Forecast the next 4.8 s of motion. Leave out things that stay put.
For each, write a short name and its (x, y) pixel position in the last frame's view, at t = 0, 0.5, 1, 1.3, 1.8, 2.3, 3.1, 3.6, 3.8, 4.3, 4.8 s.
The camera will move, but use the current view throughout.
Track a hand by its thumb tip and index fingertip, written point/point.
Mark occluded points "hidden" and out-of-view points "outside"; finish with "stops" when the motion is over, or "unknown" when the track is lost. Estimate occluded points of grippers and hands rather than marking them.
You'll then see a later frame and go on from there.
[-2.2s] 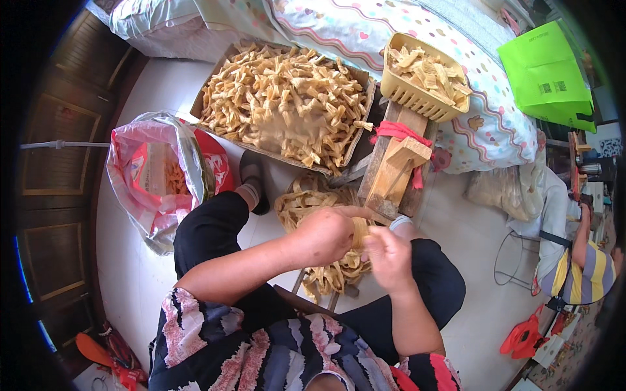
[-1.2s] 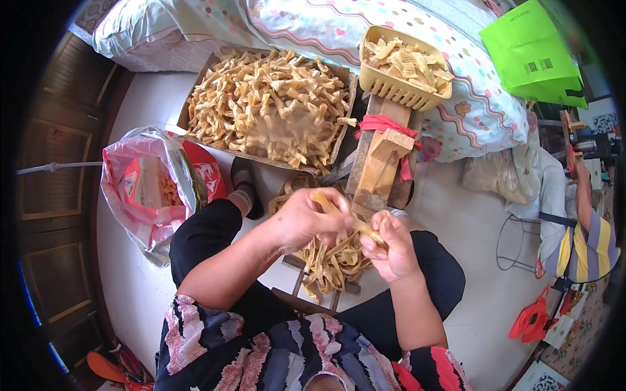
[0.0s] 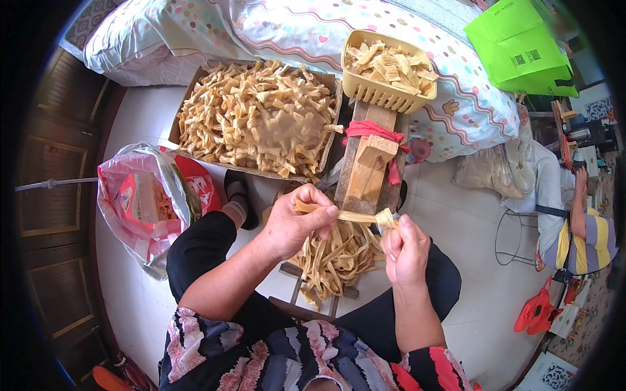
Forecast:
tan tofu skin strip: (356, 216) (363, 192) (362, 187) (364, 193) (331, 239) (184, 189) hidden hidden hidden hidden hidden
long tan tofu skin strip: hidden hidden hidden hidden hidden hidden hidden (362, 316) (400, 339) (348, 219) (369, 273)
left hand: (333, 209)/(327, 209) (354, 188)/(350, 188) (354, 183)/(348, 182) (342, 181)/(338, 188) (341, 256)/(347, 244) (212, 186)/(214, 173) (187, 201)/(189, 188) (306, 241)/(318, 232) (331, 228)/(342, 218) (334, 201)/(351, 219) (374, 303)/(378, 295)
right hand: (409, 215)/(397, 243) (383, 197)/(385, 189) (380, 192)/(386, 185) (376, 207)/(382, 186) (345, 247)/(352, 260) (321, 249)/(323, 250) (321, 248)/(322, 245) (410, 325)/(401, 320) (540, 380)/(513, 385) (353, 216)/(357, 212) (366, 223)/(376, 237)

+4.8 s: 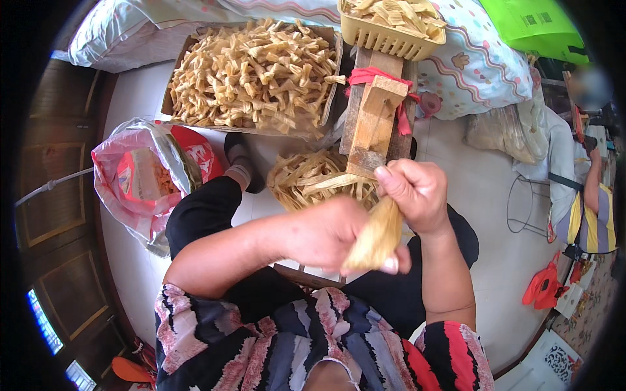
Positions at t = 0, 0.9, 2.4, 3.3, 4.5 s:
long tan tofu skin strip: (379, 233) (349, 183) (368, 260) (347, 196) (362, 140)
left hand: (386, 269)/(390, 259) (349, 186)/(342, 171) (370, 286)/(384, 281) (335, 207)/(343, 196) (341, 132)/(336, 132)
right hand: (374, 175)/(385, 192) (367, 177)/(360, 177) (357, 214)/(372, 216) (342, 203)/(355, 205) (390, 142)/(403, 142)

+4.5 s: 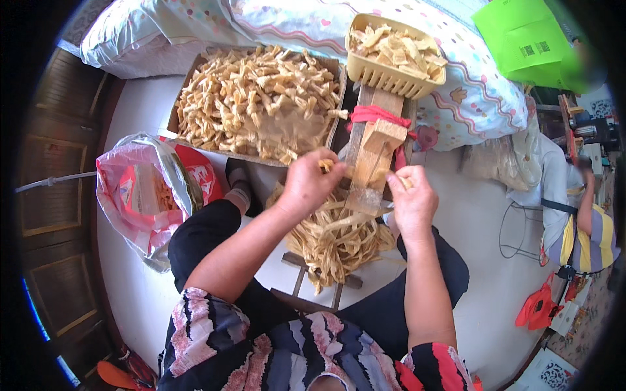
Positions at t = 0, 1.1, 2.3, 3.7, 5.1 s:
long tan tofu skin strip: (362, 176) (348, 223) (364, 187) (349, 241) (361, 194)
left hand: (342, 168)/(337, 167) (344, 237)/(354, 212) (354, 179)/(351, 178) (338, 254)/(354, 234) (350, 186)/(351, 184)
right hand: (388, 178)/(400, 179) (360, 215)/(354, 218) (382, 186)/(390, 189) (347, 237)/(334, 240) (381, 191)/(386, 195)

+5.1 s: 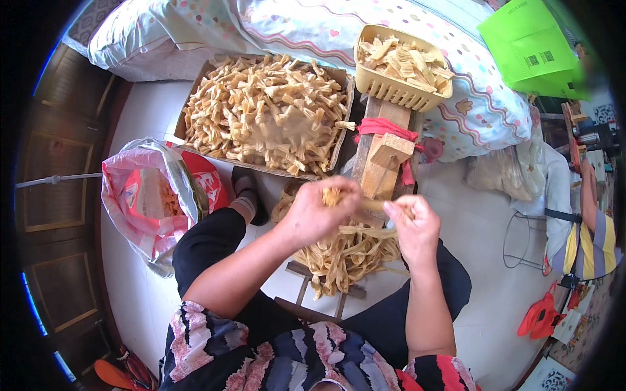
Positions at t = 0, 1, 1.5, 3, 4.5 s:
long tan tofu skin strip: (368, 206) (401, 288) (368, 244) (347, 236) (355, 339)
left hand: (357, 198)/(358, 196) (389, 357)/(364, 346) (345, 230)/(348, 224) (334, 249)/(342, 237) (356, 336)/(369, 318)
right hand: (387, 204)/(393, 208) (534, 236)/(519, 243) (366, 250)/(384, 243) (347, 242)/(347, 243) (388, 311)/(378, 304)

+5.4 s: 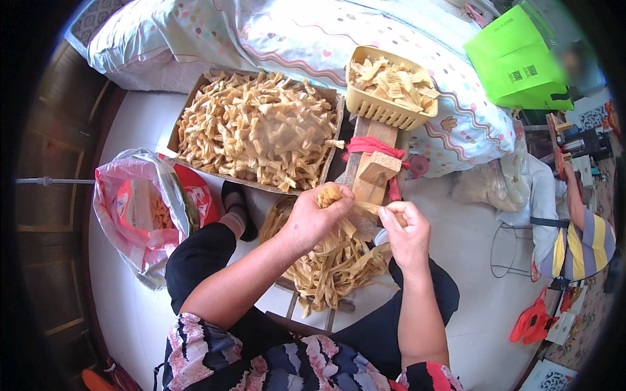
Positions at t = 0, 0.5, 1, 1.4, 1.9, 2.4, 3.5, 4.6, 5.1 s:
long tan tofu skin strip: (364, 207) (373, 214) (328, 239) (297, 290) (139, 253) (162, 219) hidden hidden hidden
long tan tofu skin strip: hidden hidden hidden hidden hidden (373, 383) (358, 266) (343, 256) (344, 249)
left hand: (351, 201)/(351, 201) (346, 204)/(336, 212) (328, 244)/(328, 244) (302, 297)/(306, 284) (132, 232)/(138, 225) (161, 206)/(164, 207) (364, 295)/(373, 273) (337, 246)/(338, 249) (344, 254)/(338, 249)
right hand: (381, 211)/(385, 213) (371, 218)/(380, 218) (335, 246)/(344, 239) (325, 294)/(326, 292) unknown

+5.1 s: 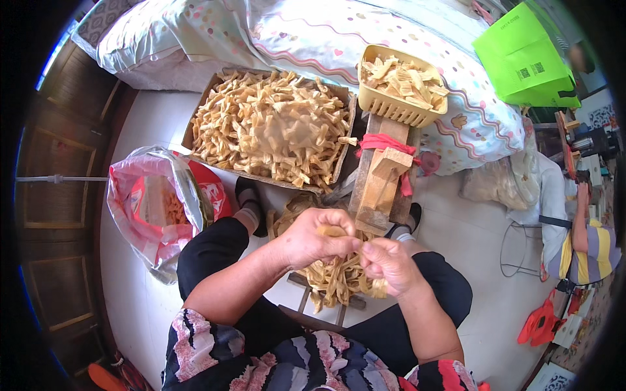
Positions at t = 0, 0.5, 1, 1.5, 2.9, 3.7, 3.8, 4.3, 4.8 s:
long tan tofu skin strip: (358, 242) (372, 204) (378, 284) (358, 255) (375, 201) (370, 269) (366, 256) (352, 244) (350, 241)
left hand: (359, 247)/(352, 242) (364, 194)/(356, 197) (375, 298)/(370, 305) (356, 267)/(369, 245) (367, 197)/(365, 192) (365, 285)/(371, 272) (345, 264)/(358, 250) (342, 254)/(360, 236) (343, 221)/(347, 221)
right hand: (367, 245)/(364, 261) (389, 202)/(399, 203) (378, 249)/(384, 251) (362, 245)/(355, 242) (391, 202)/(402, 203) (375, 238)/(370, 250) (362, 251)/(355, 258) (361, 245)/(360, 241) (371, 252)/(359, 284)

